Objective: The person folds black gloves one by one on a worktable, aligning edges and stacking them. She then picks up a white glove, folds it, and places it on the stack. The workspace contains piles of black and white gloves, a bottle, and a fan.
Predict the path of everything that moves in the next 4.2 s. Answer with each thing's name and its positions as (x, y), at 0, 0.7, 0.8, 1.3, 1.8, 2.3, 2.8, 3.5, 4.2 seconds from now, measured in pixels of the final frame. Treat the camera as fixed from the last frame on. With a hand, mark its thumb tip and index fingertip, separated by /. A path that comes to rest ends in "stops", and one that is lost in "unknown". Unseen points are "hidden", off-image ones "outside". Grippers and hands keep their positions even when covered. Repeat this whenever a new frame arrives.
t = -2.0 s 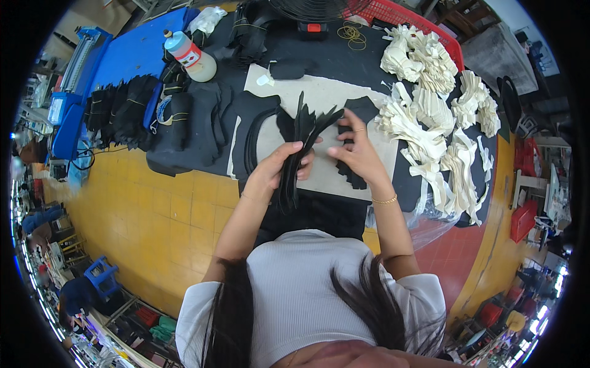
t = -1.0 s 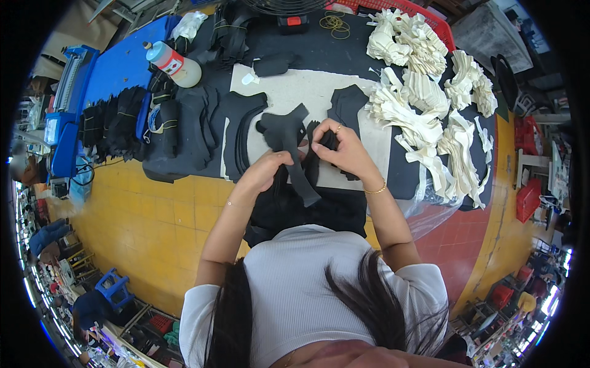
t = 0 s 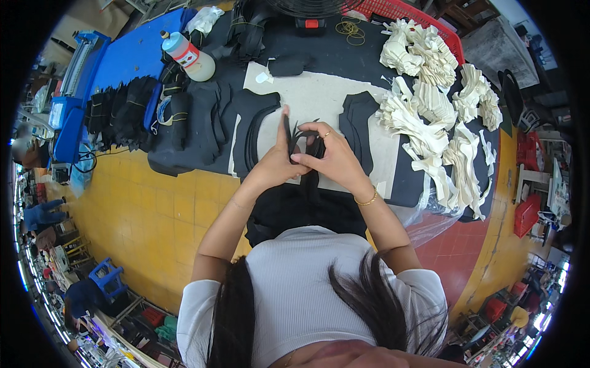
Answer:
stack of curved black fabric pieces: (304, 155) (303, 153) (303, 152) (290, 162) (296, 162) (309, 146) (329, 128) (333, 78) (333, 78)
stack of curved black fabric pieces: (249, 122) (249, 122) (249, 122) (249, 122) (249, 122) (249, 122) (249, 122) (253, 123) (278, 117)
left hand: (307, 169)/(280, 112) (301, 171)/(290, 118) (306, 171)/(294, 118) (316, 160)/(314, 128) (319, 166)/(316, 136) (315, 164)/(291, 112) (322, 166)/(305, 126) (263, 137)/(241, 126) (278, 144)/(260, 123)
right hand: (297, 157)/(302, 133) (297, 163)/(300, 137) (295, 162)/(299, 133) (299, 158)/(304, 123) (298, 168)/(295, 134) (321, 152)/(322, 125) (337, 126)/(340, 112) (317, 68)/(316, 51) (278, 131)/(277, 112)

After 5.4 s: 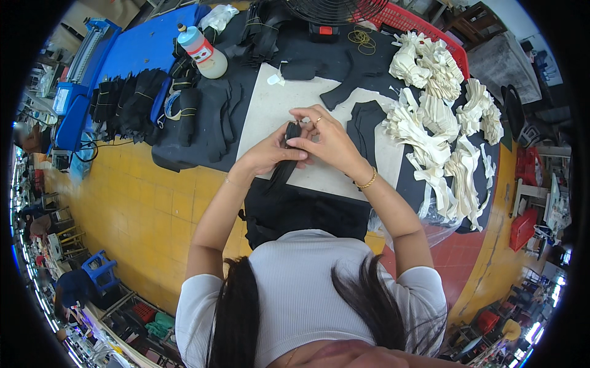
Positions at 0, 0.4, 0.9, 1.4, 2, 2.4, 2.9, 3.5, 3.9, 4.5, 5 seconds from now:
stack of curved black fabric pieces: (288, 152) (290, 150) (338, 91) (346, 84) stops
stack of curved black fabric pieces: (364, 136) (364, 136) (364, 136) (364, 136) (368, 144) (356, 150) (334, 146) (333, 147) (325, 148) (293, 106) (314, 141)
left hand: (303, 149)/(306, 128) (298, 165)/(303, 150) (328, 108)/(332, 110) (338, 100)/(322, 87) (365, 157)/(348, 128) (351, 159)/(326, 120) (333, 163)/(335, 117) (336, 148)/(339, 132) (331, 135)/(334, 140) (306, 108)/(304, 113) (331, 154)/(332, 142)
right hand: (292, 149)/(291, 115) (299, 158)/(286, 134) (355, 65)/(361, 57) (361, 56)/(367, 47) (374, 137)/(367, 110) (360, 145)/(355, 121) (345, 147)/(337, 110) (342, 155)/(349, 128) (346, 150)/(352, 139) (364, 220)/(368, 211) (329, 141)/(335, 128)

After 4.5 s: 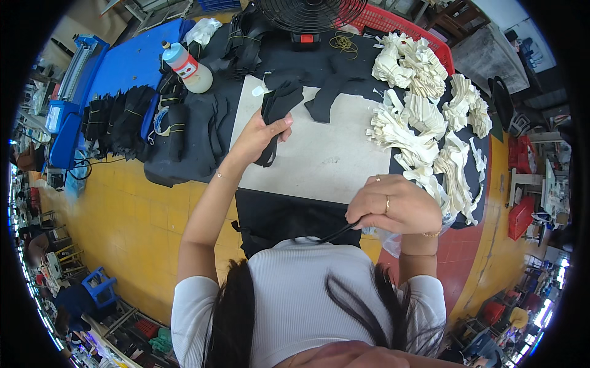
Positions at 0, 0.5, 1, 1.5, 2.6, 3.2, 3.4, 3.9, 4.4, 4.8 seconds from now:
stack of curved black fabric pieces: (275, 118) (299, 150) (306, 163) (268, 131) (266, 112) stops
stack of small black fabric tabs: (281, 80) (281, 80) (281, 80) (281, 80) (273, 84) (300, 118) (332, 148) (317, 156) (316, 162) (316, 166)
left hand: (291, 117)/(289, 123) (317, 161)/(318, 150) (310, 176)/(308, 167) (255, 139)/(250, 132) (286, 90)/(276, 66) (304, 113)/(302, 83) (320, 164)/(325, 137) (310, 175)/(309, 145) (310, 180)/(309, 149) (310, 182)/(311, 156)
right hand: (352, 225)/(356, 215) (314, 148)/(320, 136) (307, 170)/(310, 151) (291, 129)/(303, 117) (328, 174)/(329, 164) (336, 177)/(339, 169) (344, 167)/(350, 157) (331, 163)/(340, 135) (332, 182)/(346, 140) (332, 175)/(332, 156)

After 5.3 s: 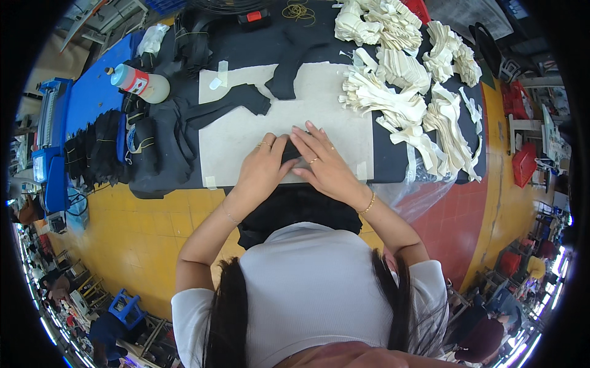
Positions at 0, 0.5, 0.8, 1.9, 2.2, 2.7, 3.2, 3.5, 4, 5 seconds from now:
stack of small white strips: (363, 60) (363, 60) (360, 57) (307, 136) (310, 141) (324, 138) (308, 172) (303, 177) (302, 175) (269, 143)
left hand: (290, 164)/(285, 137) (296, 164)/(287, 142) (301, 162)/(296, 141) (291, 147)/(288, 130) (269, 150)/(266, 135) (299, 165)/(292, 134) (300, 175)/(312, 154) (300, 185)/(309, 158) (300, 185)/(305, 152) (257, 133)/(265, 133)
right hand: (297, 169)/(293, 137) (308, 159)/(304, 139) (359, 65)/(359, 62) (311, 126)/(312, 118) (320, 132)/(318, 129) (332, 143)/(333, 135) (316, 170)/(315, 150) (311, 176)/(309, 159) (308, 174)/(309, 161) (326, 172)/(334, 172)

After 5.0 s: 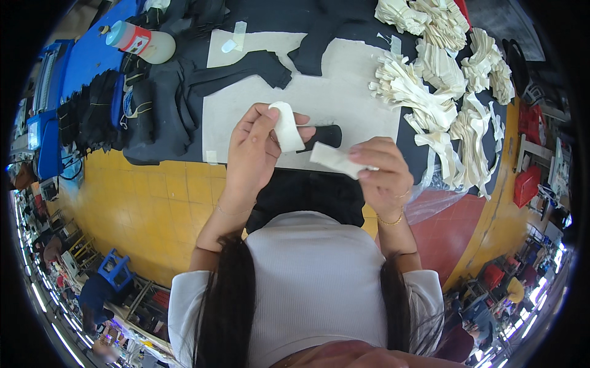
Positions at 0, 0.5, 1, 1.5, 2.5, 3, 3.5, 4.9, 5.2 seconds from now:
stack of small white strips: (286, 126) (275, 138) (302, 162) (296, 160) (266, 120) (257, 121) (286, 140) (278, 144) (280, 143)
single white strip: (337, 160) (323, 134) (324, 121) (331, 136) (314, 128) (301, 111) (313, 102) (308, 137) (310, 134)
small white label: hidden hidden hidden hidden (349, 143) (334, 87) (341, 88) stops
left hand: (273, 111)/(283, 112) (307, 140)/(308, 127) (315, 144)/(321, 132) (314, 151)/(318, 140) (284, 112)/(289, 115) (281, 115)/(277, 110) (303, 125)/(303, 103) (302, 140)/(305, 133) (302, 138)/(306, 132)
right hand: (348, 170)/(359, 174) (347, 154)/(345, 151) (326, 144)/(329, 135) (329, 150)/(330, 142) (362, 144)/(361, 137) (334, 84)/(333, 70) (310, 124)/(314, 113) (314, 146)/(312, 142) (315, 144)/(314, 138)

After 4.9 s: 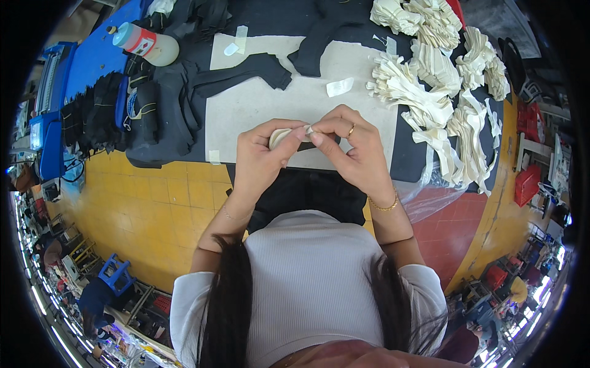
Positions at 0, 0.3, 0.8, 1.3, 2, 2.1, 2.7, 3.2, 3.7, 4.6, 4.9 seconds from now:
stack of small white strips: (279, 138) (281, 137) (281, 129) (279, 125) (288, 125) (289, 126) (271, 133) (281, 140) (271, 134) hidden hidden
single white strip: (308, 131) (310, 128) (307, 126) (320, 125) (328, 122) (328, 125) (313, 120) (308, 127) (312, 122) (302, 172) (303, 171)
small white label: hidden hidden hidden hidden hidden hidden hidden hidden (351, 151) (314, 135) (315, 134)
left hand: (303, 133)/(305, 127) (303, 131)/(306, 126) (302, 124)/(305, 122) (292, 111)/(296, 114) (303, 107)/(306, 109) (302, 108)/(305, 110) (283, 111)/(288, 116) (293, 119)/(297, 124) (283, 114)/(287, 117) (293, 180)/(289, 177) (297, 178)/(291, 177)
right hand: (314, 138)/(312, 135) (315, 136)/(314, 131) (316, 137)/(316, 133) (360, 157)/(364, 157) (426, 199)/(439, 187) (425, 204)/(436, 194) (323, 136)/(320, 117) (318, 136)/(320, 124) (351, 147)/(354, 139) (313, 128)/(318, 128) (313, 127)/(319, 128)

